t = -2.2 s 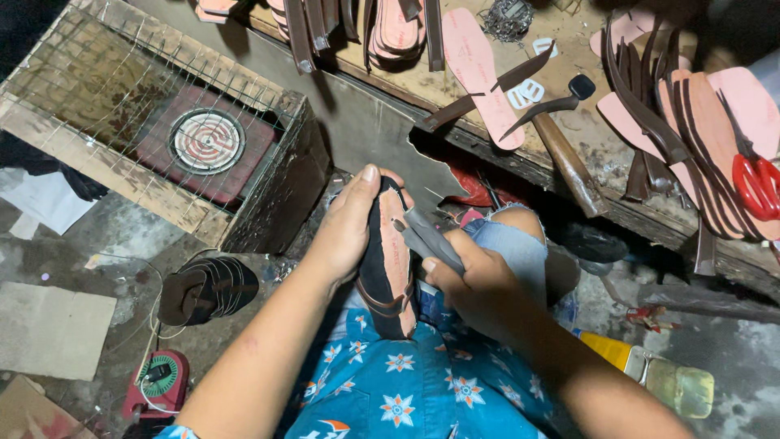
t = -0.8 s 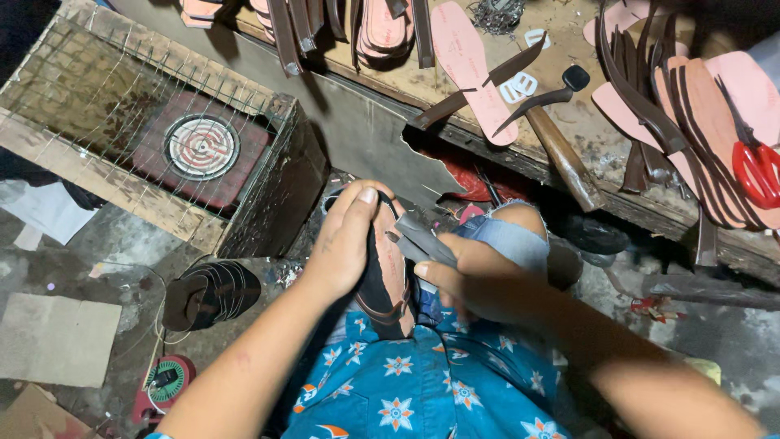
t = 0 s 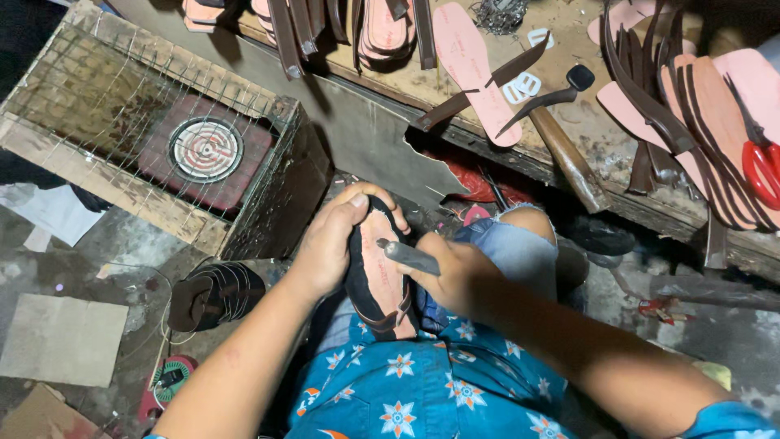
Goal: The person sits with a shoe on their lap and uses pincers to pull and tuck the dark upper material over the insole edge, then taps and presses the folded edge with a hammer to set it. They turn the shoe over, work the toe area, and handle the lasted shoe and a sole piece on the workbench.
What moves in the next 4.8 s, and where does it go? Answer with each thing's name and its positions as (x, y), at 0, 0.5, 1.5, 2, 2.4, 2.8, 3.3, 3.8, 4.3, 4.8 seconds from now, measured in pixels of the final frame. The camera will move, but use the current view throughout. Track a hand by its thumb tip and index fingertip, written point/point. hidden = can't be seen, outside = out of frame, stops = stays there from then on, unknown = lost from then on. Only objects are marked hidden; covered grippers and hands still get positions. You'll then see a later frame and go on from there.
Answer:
black shoe on a wooden last: (380, 266) (380, 272) (346, 220) (373, 225) (376, 232) (382, 234) (390, 246) (370, 236) (354, 209) (352, 214)
grey-handled pincers: (408, 255) (413, 251) (520, 266) (408, 290) (406, 300) (411, 301) (422, 312) (408, 299) (580, 119) (584, 123)
left hand: (360, 199)/(391, 209) (363, 203)/(395, 214) (302, 179)/(350, 170) (345, 173)/(391, 184) (356, 195)/(397, 199) (364, 201)/(402, 202) (388, 229)/(410, 222) (350, 204)/(378, 205) (368, 225)/(362, 167) (348, 199)/(342, 169)
right hand: (407, 274)/(420, 259) (410, 275)/(416, 264) (506, 284)/(510, 263) (425, 310)/(396, 302) (428, 314)/(392, 310) (430, 329)/(396, 312) (432, 323)/(416, 326) (416, 315)/(416, 330) (561, 143)/(576, 135) (566, 136)/(595, 105)

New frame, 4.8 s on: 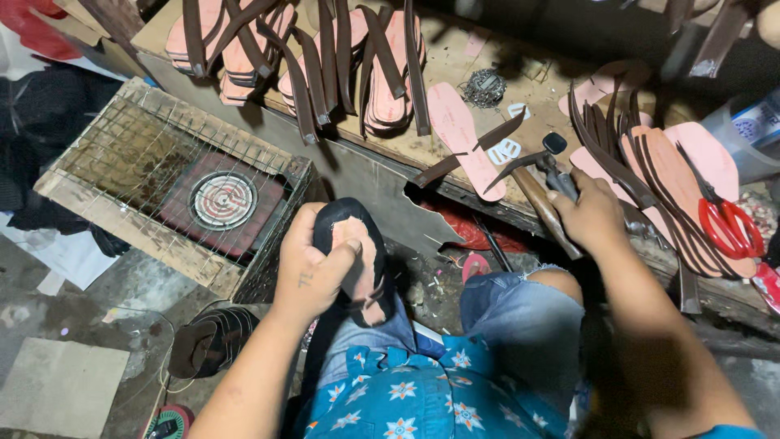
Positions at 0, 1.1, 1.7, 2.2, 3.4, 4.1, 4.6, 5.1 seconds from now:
black shoe on a wooden last: (355, 260) (440, 250) (411, 261) (411, 281) (409, 284) (409, 289) (454, 267) (445, 259)
grey-handled pincers: (559, 180) (568, 195) stops
left hand: (352, 246)/(347, 219) (397, 250)/(383, 190) (355, 213)/(419, 214) (363, 220)/(437, 237) (369, 238)/(425, 247) (364, 243)/(414, 243) (412, 229)/(411, 226) (433, 236)/(412, 229)
right hand: (548, 191)/(572, 165) (505, 265)/(477, 258) (439, 380)/(440, 295) (453, 345)/(445, 323) (454, 388)/(448, 298) (452, 376)/(448, 299) (527, 282)/(532, 253) (479, 235)/(485, 241)

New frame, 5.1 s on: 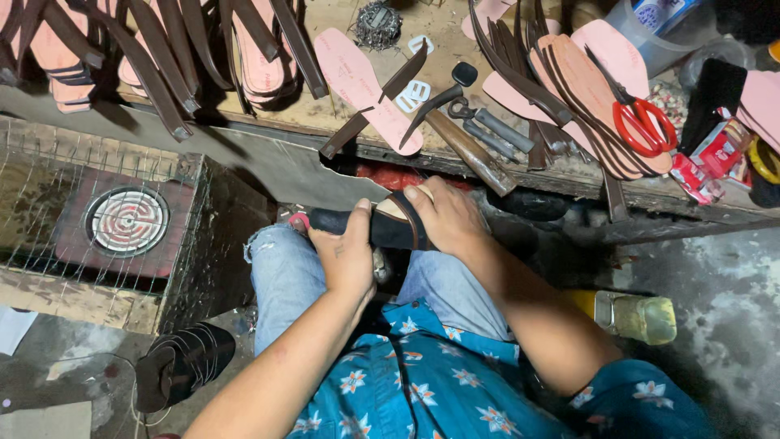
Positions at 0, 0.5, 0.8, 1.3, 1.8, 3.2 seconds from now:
black shoe on a wooden last: (384, 224) (392, 229) (398, 226) (387, 241) (386, 234) (370, 254)
left hand: (363, 205)/(342, 203) (360, 217)/(341, 217) (379, 219)/(356, 216) (395, 235)/(361, 225) (286, 200)/(321, 205) (320, 220)/(367, 216)
right hand: (412, 191)/(423, 193) (425, 176)/(429, 192) (436, 188)/(424, 188) (406, 193)/(406, 218) (449, 220)/(421, 227) (405, 268)/(390, 232)

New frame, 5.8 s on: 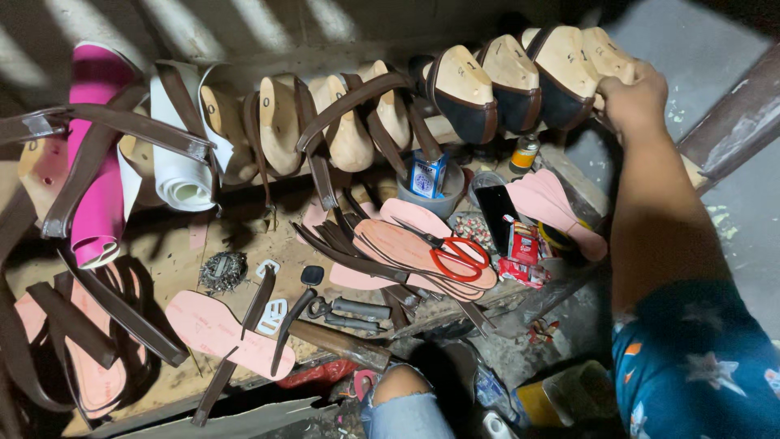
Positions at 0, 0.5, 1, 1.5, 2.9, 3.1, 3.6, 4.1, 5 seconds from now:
bare wooden shoe last: (609, 59) (623, 53) (377, 377) outside outside outside outside outside outside
red-handled scissors: (448, 252) (448, 252) (448, 252) (448, 252) (345, 305) stops
pink insole: (414, 249) (414, 249) (414, 249) (414, 249) (414, 249) (414, 249) (411, 248) (417, 240) outside
right hand: (598, 64)/(608, 41) (643, 85)/(669, 41) (482, 402)/(458, 369) (421, 336)/(423, 308) (372, 292)/(374, 279) (412, 268)/(418, 241) (437, 277)/(442, 236) (445, 265)/(455, 224) outside/(349, 427)

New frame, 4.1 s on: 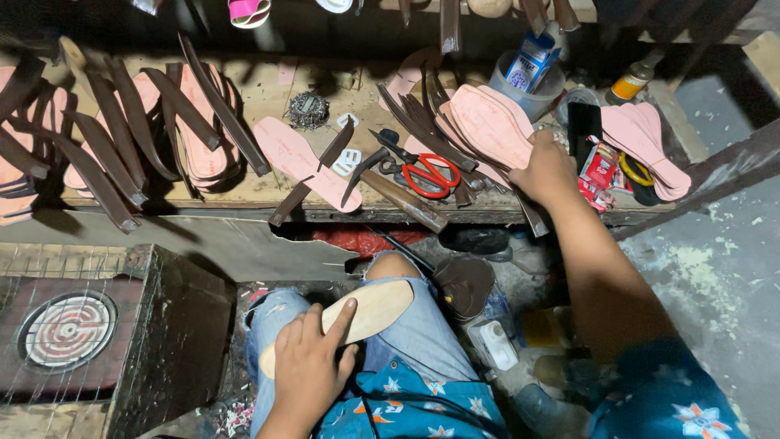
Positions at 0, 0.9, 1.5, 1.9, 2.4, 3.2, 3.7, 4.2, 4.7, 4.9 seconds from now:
bare wooden shoe last: (341, 321) (307, 336) (339, 314) (342, 319) (341, 322) (335, 300) (317, 319) (318, 318) stops
pink insole: (497, 129) (361, 314) (366, 292) (346, 306) (342, 309) (333, 310) (316, 330) (317, 329) (318, 327) (321, 322)
left hand: (354, 351)/(350, 300) (331, 366)/(338, 341) (303, 349)/(271, 304) (308, 351)/(290, 303) (309, 356)/(288, 307) (270, 349)/(268, 326) (247, 380)/(246, 352) (247, 379)/(245, 351) (250, 377)/(246, 348) (254, 367)/(252, 340)
right hand: (510, 168)/(535, 130) (400, 314)/(404, 255) (365, 316)/(343, 276) (350, 330)/(327, 289) (345, 336)/(321, 296) (405, 279)/(404, 249) (401, 305)/(398, 297) (401, 300)/(401, 295) (402, 295)/(402, 291) (408, 289)/(410, 287)

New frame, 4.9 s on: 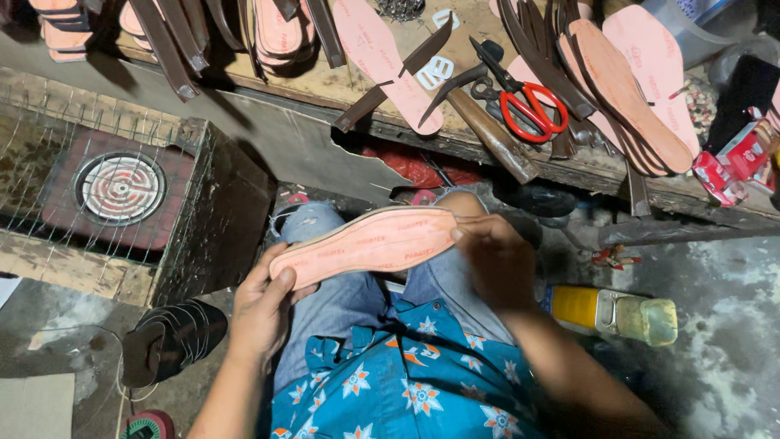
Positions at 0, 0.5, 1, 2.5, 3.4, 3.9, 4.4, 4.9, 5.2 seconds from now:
bare wooden shoe last: (366, 239) (391, 249) (386, 243) (397, 253) stops
pink insole: (366, 246) (391, 232) (395, 229) (397, 241) (402, 245) stops
left hand: (290, 270)/(290, 244) (335, 239)/(334, 224) (353, 265)/(336, 218) (350, 277)/(341, 235) (355, 282)/(345, 239) stops
right hand: (460, 235)/(463, 234) (436, 243)/(436, 204) (382, 257)/(370, 216) (396, 121)/(395, 107) (402, 14)/outside outside outside outside outside

